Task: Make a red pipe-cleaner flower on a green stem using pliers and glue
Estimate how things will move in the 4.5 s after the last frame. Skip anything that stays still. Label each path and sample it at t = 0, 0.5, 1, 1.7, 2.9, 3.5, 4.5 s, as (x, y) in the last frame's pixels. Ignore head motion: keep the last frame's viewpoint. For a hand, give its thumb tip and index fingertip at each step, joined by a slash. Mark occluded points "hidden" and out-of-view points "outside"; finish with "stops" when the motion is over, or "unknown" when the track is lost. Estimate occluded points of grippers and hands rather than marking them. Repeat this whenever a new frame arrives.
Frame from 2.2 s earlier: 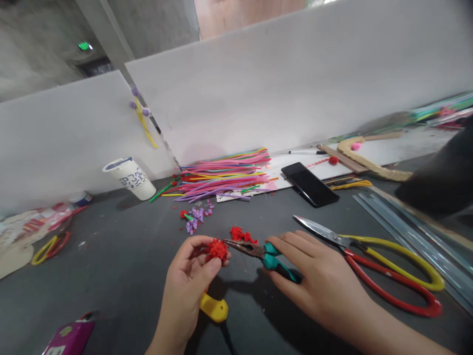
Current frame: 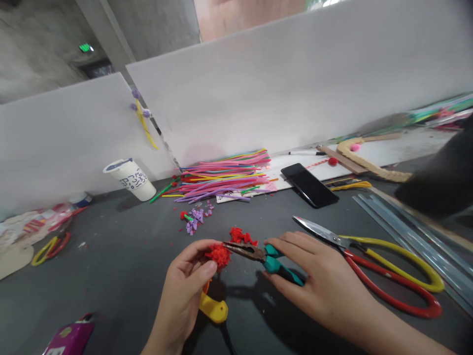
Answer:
right hand: (274, 264)/(262, 251) (273, 263)/(261, 249) (275, 264)/(266, 241) (275, 259)/(264, 243) (273, 264)/(263, 240) (273, 265)/(262, 251) (273, 264)/(263, 240)

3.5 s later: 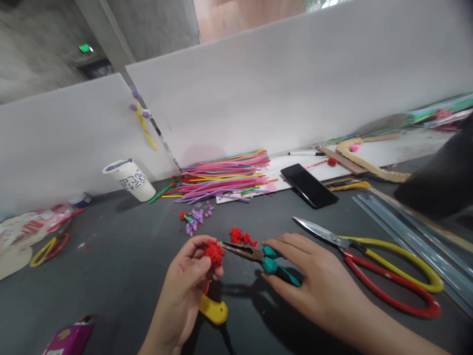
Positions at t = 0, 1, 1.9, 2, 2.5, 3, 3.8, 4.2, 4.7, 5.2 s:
right hand: (273, 266)/(261, 252) (273, 266)/(263, 241) (274, 268)/(263, 246) (275, 267)/(264, 245) (276, 262)/(265, 246) (271, 269)/(259, 255) (273, 267)/(260, 248) (272, 267)/(262, 246) stops

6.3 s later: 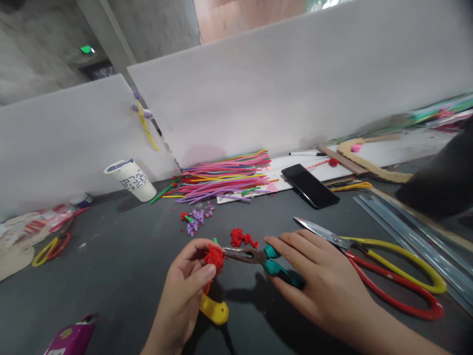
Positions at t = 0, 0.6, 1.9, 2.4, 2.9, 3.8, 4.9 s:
right hand: (275, 265)/(264, 243) (274, 268)/(263, 245) (277, 265)/(262, 249) (273, 268)/(261, 254) (276, 266)/(266, 243) (279, 259)/(268, 241) (275, 267)/(262, 250)

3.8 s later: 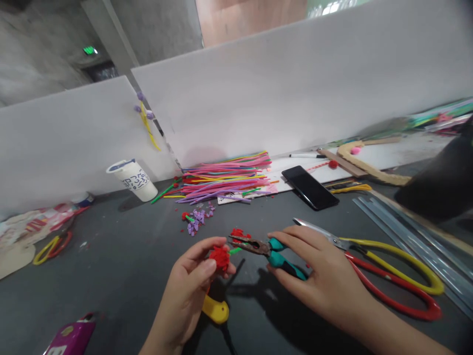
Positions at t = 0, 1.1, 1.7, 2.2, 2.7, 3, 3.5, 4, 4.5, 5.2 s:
teal-handled needle-nose pliers: (268, 250) (265, 259) (265, 258) (264, 256) (265, 258) (265, 258) (264, 256) (265, 258) (265, 260) (269, 251)
left hand: (218, 255)/(223, 242) (221, 259)/(217, 248) (222, 257)/(219, 250) (218, 254)/(213, 242) (221, 257)/(214, 244) (219, 256)/(214, 245) (216, 253)/(211, 244) (219, 261)/(215, 246) (218, 260)/(216, 247) (216, 255)/(210, 240)
right hand: (280, 259)/(269, 241) (275, 267)/(263, 250) (275, 266)/(265, 247) (276, 261)/(265, 239) (272, 266)/(261, 255) (274, 265)/(263, 254) (275, 265)/(265, 242) (275, 268)/(261, 252) (274, 266)/(262, 248) (278, 258)/(267, 242)

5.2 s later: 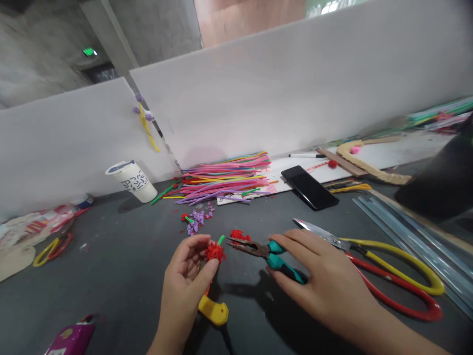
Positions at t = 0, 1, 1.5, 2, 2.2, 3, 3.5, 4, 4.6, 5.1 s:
left hand: (215, 256)/(209, 241) (221, 260)/(219, 251) (217, 256)/(212, 245) (219, 261)/(212, 245) (220, 262)/(213, 245) (215, 255)/(209, 243) (220, 263)/(214, 245) (221, 264)/(212, 243) (220, 258)/(213, 243) (217, 255)/(212, 241)
right hand: (277, 260)/(266, 243) (276, 269)/(263, 249) (277, 264)/(265, 245) (274, 272)/(265, 264) (274, 272)/(269, 270) (278, 263)/(268, 241) (272, 268)/(264, 253) (274, 271)/(265, 262) (278, 266)/(268, 248) (274, 267)/(265, 254)

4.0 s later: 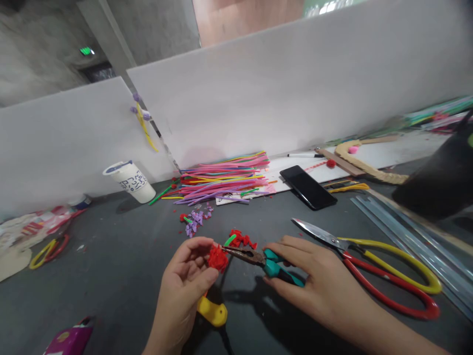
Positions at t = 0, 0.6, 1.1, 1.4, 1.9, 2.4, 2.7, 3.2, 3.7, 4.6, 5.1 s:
left hand: (219, 266)/(210, 244) (217, 259)/(211, 243) (215, 256)/(209, 242) (217, 260)/(211, 243) (218, 261)/(212, 245) (217, 259)/(212, 249) (214, 256)/(212, 245) (217, 258)/(212, 246) stops
right hand: (272, 271)/(263, 263) (276, 267)/(266, 248) (273, 268)/(263, 255) (271, 270)/(265, 263) (272, 271)/(264, 264) (274, 267)/(266, 245) (276, 263)/(266, 243) (275, 264)/(263, 249) (274, 266)/(265, 244) (273, 269)/(261, 258) (274, 266)/(262, 253)

